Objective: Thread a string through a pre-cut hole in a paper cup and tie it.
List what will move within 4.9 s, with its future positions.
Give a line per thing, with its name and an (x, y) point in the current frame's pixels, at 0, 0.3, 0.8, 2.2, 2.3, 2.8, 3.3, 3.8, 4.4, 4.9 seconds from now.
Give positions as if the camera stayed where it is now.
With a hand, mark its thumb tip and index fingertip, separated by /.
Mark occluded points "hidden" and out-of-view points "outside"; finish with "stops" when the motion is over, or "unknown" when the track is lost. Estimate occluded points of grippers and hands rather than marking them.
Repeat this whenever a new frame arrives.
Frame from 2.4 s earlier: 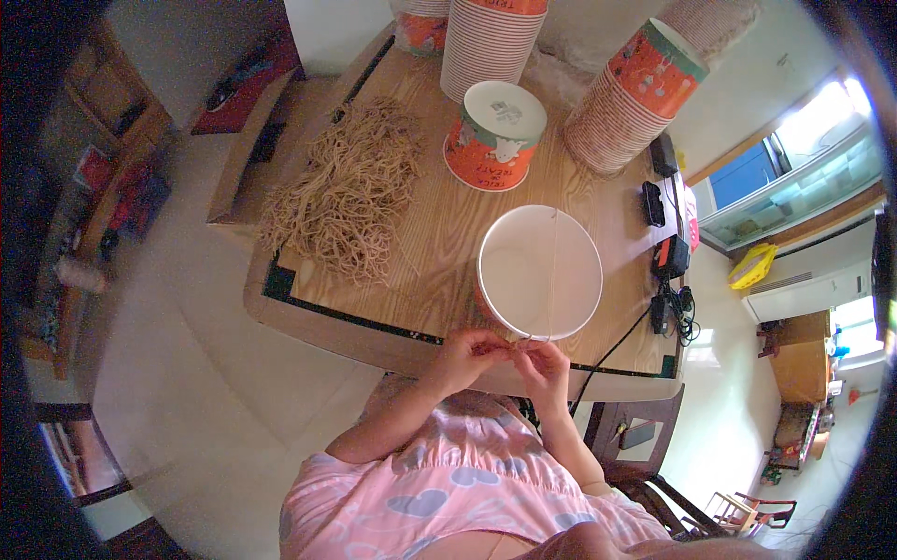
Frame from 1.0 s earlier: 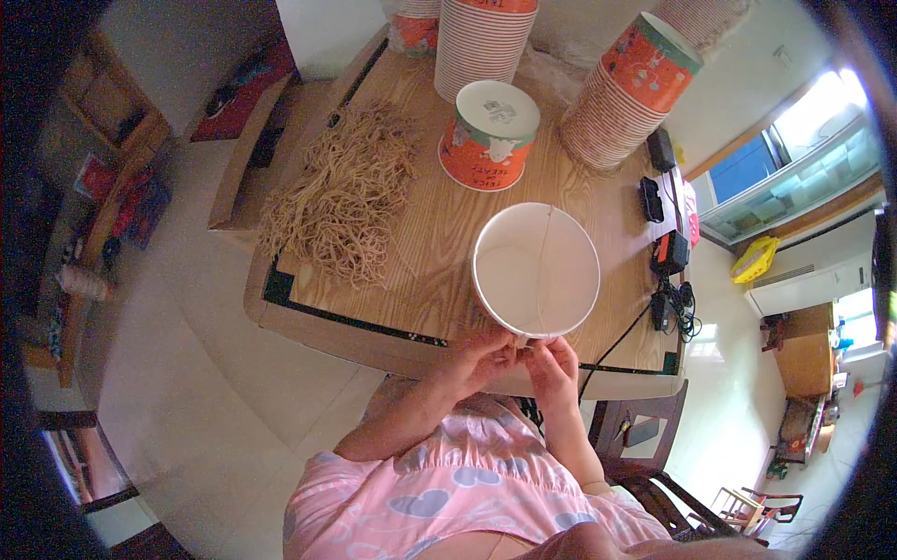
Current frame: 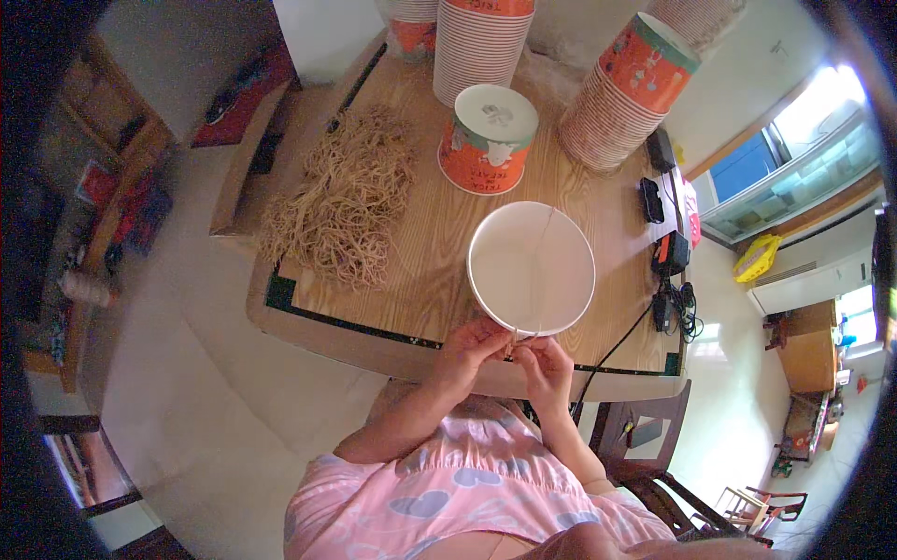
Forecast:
orange printed paper cup: (530, 272) (530, 270) (530, 270) (531, 271) (531, 273) (533, 271) (532, 273) (535, 270) (555, 271) (549, 258)
tan twine string: (538, 284) (532, 283) (528, 283) (529, 284) (529, 285) (538, 287) (543, 288) (549, 287) (565, 293) (574, 316)
left hand: (506, 329)/(511, 332) (502, 327)/(506, 328) (507, 336)/(508, 334) (514, 343)/(518, 337) (513, 341)/(517, 337) (514, 356)/(520, 351) (511, 348)/(517, 350) (511, 331)/(513, 339) (502, 330)/(504, 320) (543, 317)/(556, 306)
right hand: (519, 350)/(516, 346) (521, 353)/(518, 350) (520, 352)/(519, 349) (521, 354)/(522, 352) (523, 355)/(525, 354) (529, 359)/(533, 360) (532, 362)/(537, 368) (537, 359)/(544, 367) (519, 354)/(527, 348) (545, 330)/(551, 323)

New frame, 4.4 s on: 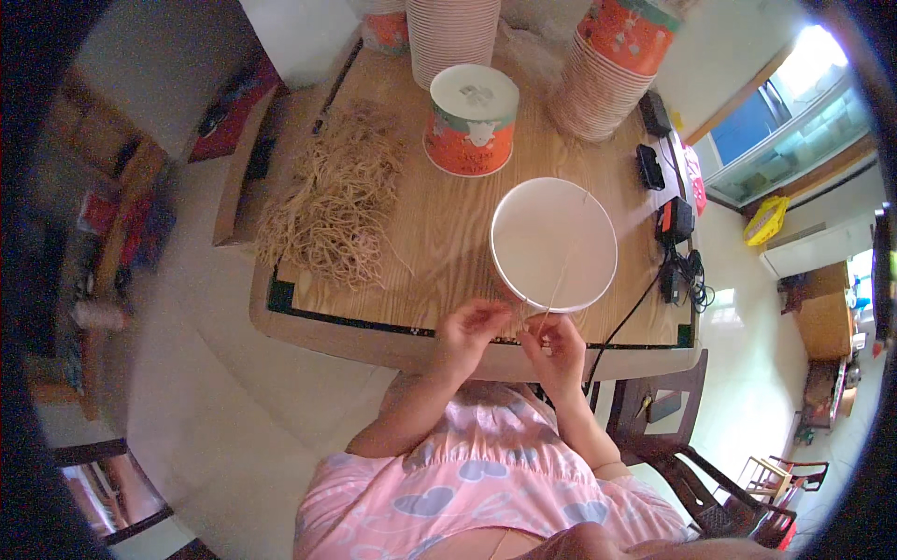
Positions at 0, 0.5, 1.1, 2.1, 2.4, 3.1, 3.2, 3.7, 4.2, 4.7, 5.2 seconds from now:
orange printed paper cup: (552, 248) (543, 236) (549, 251) (553, 245) (547, 245) (542, 244) (542, 245) (540, 245) (534, 238) (526, 237) (523, 231)
tan twine string: (565, 270) (574, 293) (565, 254) (573, 255) (565, 257) (558, 256) (563, 263) (559, 258) (552, 255) (541, 261) (536, 244)
left hand: (502, 313)/(503, 303) (540, 297)/(553, 285) (542, 283)/(560, 272) (552, 295)/(572, 285) (545, 300)/(560, 289) (545, 305)/(561, 295) (542, 306)/(557, 298) (542, 310)/(552, 302) (530, 303)/(539, 291) (533, 297)/(543, 277) (533, 296)/(547, 277)
right hand: (523, 336)/(530, 330) (546, 310)/(551, 303) (586, 307)/(596, 300) (563, 312)/(569, 304) (553, 321)/(557, 303) (554, 318)/(558, 307) (553, 318)/(559, 307) (555, 322)/(558, 310) (558, 327)/(557, 309) (538, 305)/(543, 296) (540, 313)/(541, 301)

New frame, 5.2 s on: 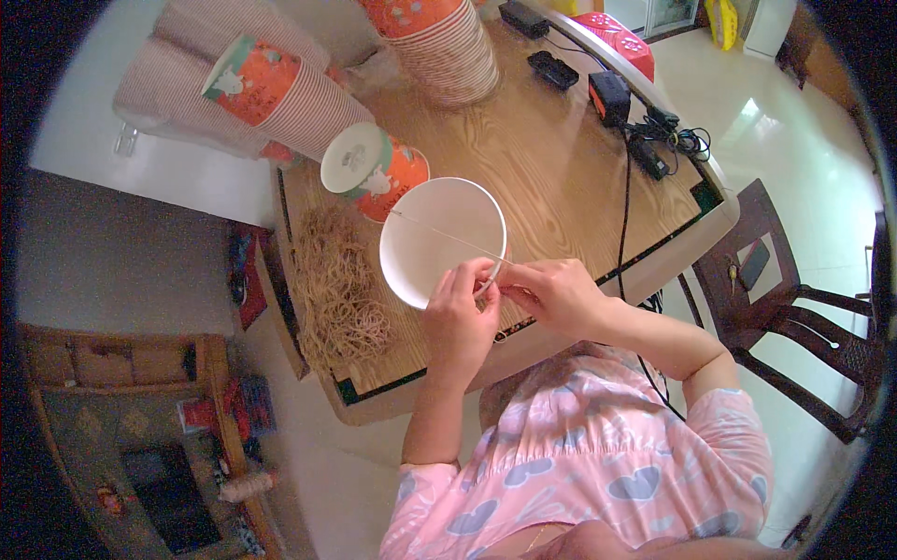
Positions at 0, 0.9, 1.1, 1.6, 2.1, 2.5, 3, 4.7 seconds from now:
orange printed paper cup: (443, 242) (446, 238) (445, 241) (456, 248) (452, 248) (441, 248) (443, 236) outside
tan twine string: (462, 242) (459, 264) (453, 287) (462, 299) (447, 292) (440, 224) (480, 238) hidden
left hand: (492, 285)/(487, 264) (492, 297)/(487, 288) (481, 311)/(473, 306) (486, 321)/(477, 318) (477, 318)/(468, 314) (423, 262)/(380, 231) (406, 276)/(393, 254) (503, 218)/(497, 209)
right hand: (512, 294)/(507, 283) (531, 342)/(507, 323) (537, 270)/(531, 257) (526, 247)/(527, 242) (518, 208)/(516, 195) (466, 249)/(452, 235) (499, 194)/(500, 197) outside

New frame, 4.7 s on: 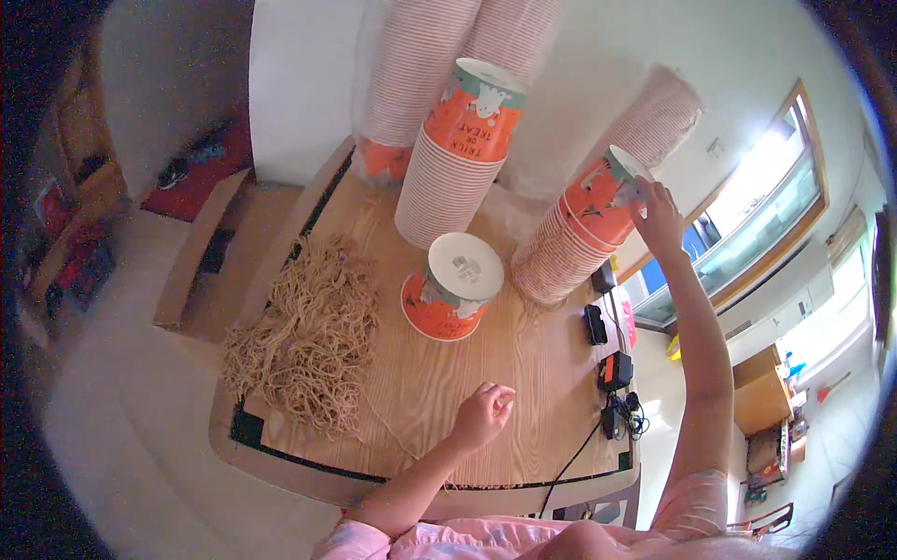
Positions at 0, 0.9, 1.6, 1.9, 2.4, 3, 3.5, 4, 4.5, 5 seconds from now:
orange printed paper cup: (605, 196) (609, 204) (601, 223) stops
orange printed paper cup: (453, 287) (453, 287) (486, 343) (507, 397) (509, 410) (484, 447) (473, 452) stops
tan twine string: (392, 435) (392, 435) (392, 435) (392, 435) (402, 444) (404, 423) (457, 408) (472, 400) stops
left hand: (510, 403)/(511, 394) (478, 362)/(479, 354) (456, 332)/(452, 318) (486, 472)/(478, 436) (440, 476)/(438, 469) (430, 418)/(429, 416) (493, 422)/(496, 416) (501, 413)/(499, 409) stops
right hand: (637, 204)/(642, 178) (619, 234)/(629, 209) (554, 326)/(543, 311) (557, 426)/(565, 409) (556, 424)/(565, 405) (535, 464)/(554, 438) (546, 447)/(551, 437) (527, 411)/(519, 406) (517, 413)/(507, 408) (515, 411)/(510, 410)

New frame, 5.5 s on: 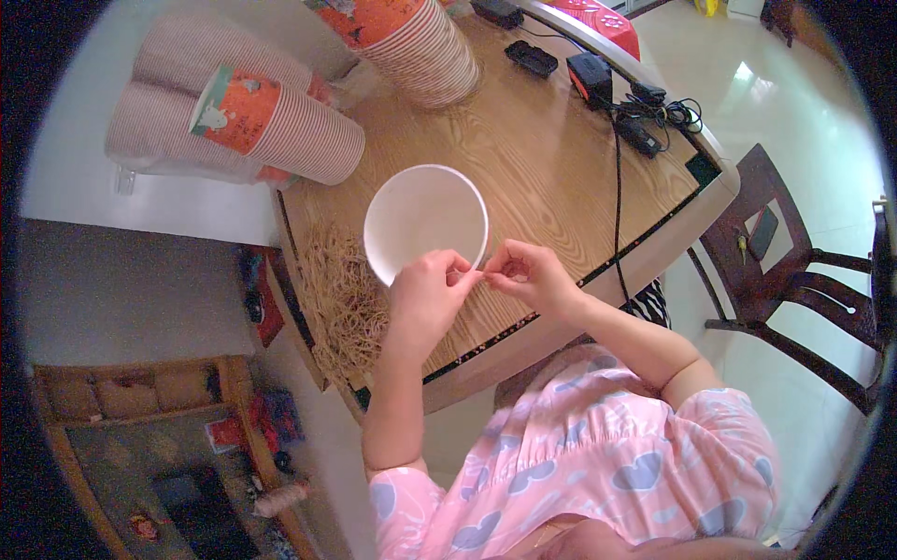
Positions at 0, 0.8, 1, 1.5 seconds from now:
orange printed paper cup: (426, 228) (454, 197) stops
left hand: (480, 277)/(465, 277) (490, 254)/(489, 256) (491, 257)/(489, 259) (486, 266)/(488, 265)
right hand: (490, 276)/(492, 270) (510, 258)/(504, 255) (515, 256)/(509, 250) (510, 268)/(513, 269)

